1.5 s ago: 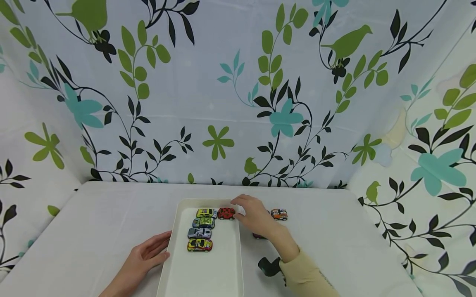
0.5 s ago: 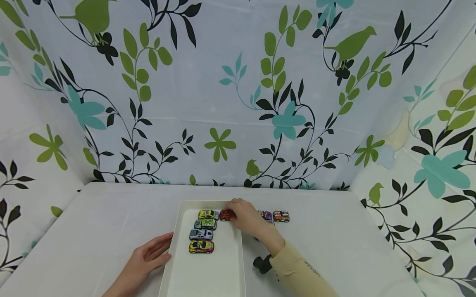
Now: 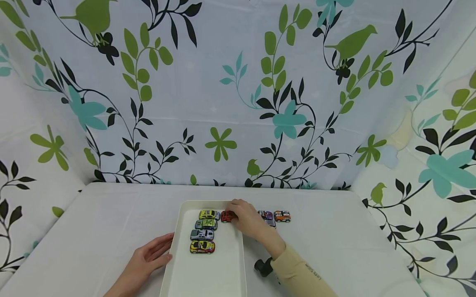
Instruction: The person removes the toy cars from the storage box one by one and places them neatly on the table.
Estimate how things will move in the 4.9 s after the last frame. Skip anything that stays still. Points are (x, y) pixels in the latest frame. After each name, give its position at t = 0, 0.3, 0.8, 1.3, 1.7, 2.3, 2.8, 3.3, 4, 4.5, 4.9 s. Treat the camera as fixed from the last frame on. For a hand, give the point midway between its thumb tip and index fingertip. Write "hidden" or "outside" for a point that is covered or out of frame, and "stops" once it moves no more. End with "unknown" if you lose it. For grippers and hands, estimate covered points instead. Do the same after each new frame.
red toy car: (228, 216) (228, 217) (228, 213) (241, 212) (251, 216) (269, 219) (279, 221) (286, 221) (285, 226) stops
right hand: (225, 214) (225, 214) (224, 212) (238, 211) (248, 215) (266, 218) (276, 218) (283, 219) (283, 224) (281, 223) (271, 218)

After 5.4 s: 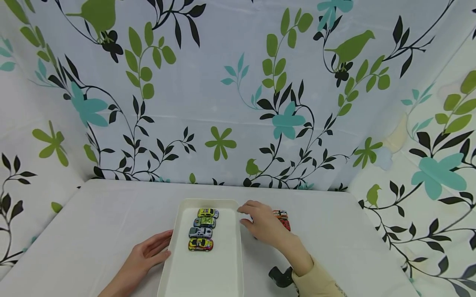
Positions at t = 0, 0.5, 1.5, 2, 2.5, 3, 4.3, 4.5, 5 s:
yellow toy car with red trim: (200, 244) (200, 244) (199, 244) (200, 245) (206, 244) (220, 238) (263, 236) (270, 237) (278, 240)
right hand: (235, 217) (207, 226) (198, 245) (201, 246) (205, 244) (217, 239) (261, 237) (267, 237) (274, 239)

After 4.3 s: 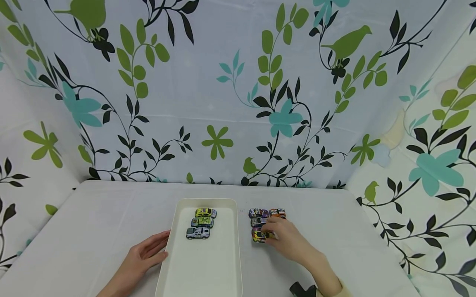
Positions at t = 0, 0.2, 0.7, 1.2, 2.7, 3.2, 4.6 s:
yellow toy car with red trim: (261, 235) (268, 236) (276, 239) (284, 238) (283, 234) hidden (283, 235)
right hand: (259, 236) (265, 236) (272, 238) (280, 237) (279, 232) (259, 226) (193, 231)

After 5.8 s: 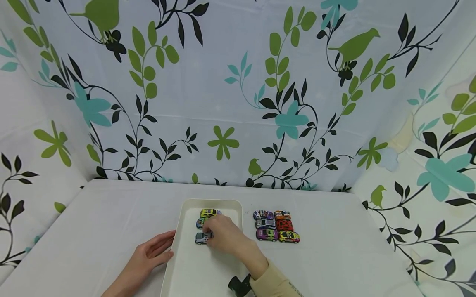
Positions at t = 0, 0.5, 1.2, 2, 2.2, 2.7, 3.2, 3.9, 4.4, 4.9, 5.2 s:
silver toy car: (205, 238) (212, 235) (236, 229) (259, 229) (266, 226) (278, 224) (289, 220) (301, 217) stops
right hand: (203, 237) (211, 233) (233, 229) (256, 227) (263, 226) (274, 223) (285, 219) (297, 215) stops

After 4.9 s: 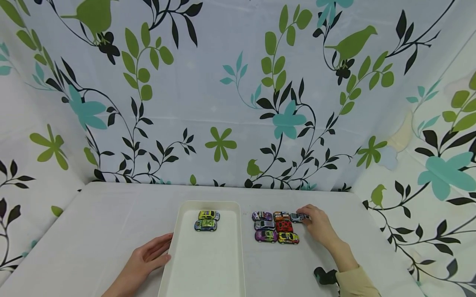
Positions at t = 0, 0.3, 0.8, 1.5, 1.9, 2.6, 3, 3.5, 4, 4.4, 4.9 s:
green and gray toy car: (205, 224) (205, 224) (205, 224) (205, 224) (205, 224) (204, 225) (205, 226) (208, 227) (225, 223) (241, 224) (266, 227)
right hand: (296, 216) (297, 215) (283, 212) (235, 212) (220, 213) (199, 222) (202, 225) (206, 227) (222, 223) (237, 224) (261, 227)

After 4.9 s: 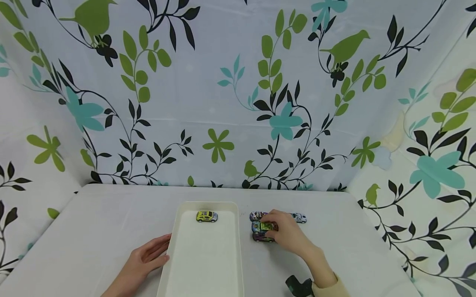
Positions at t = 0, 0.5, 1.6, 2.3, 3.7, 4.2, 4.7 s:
green and gray toy car: (263, 227) (288, 228) (300, 227) stops
right hand: (259, 227) (284, 227) (296, 226) (285, 219) (208, 210) (203, 214) (206, 219)

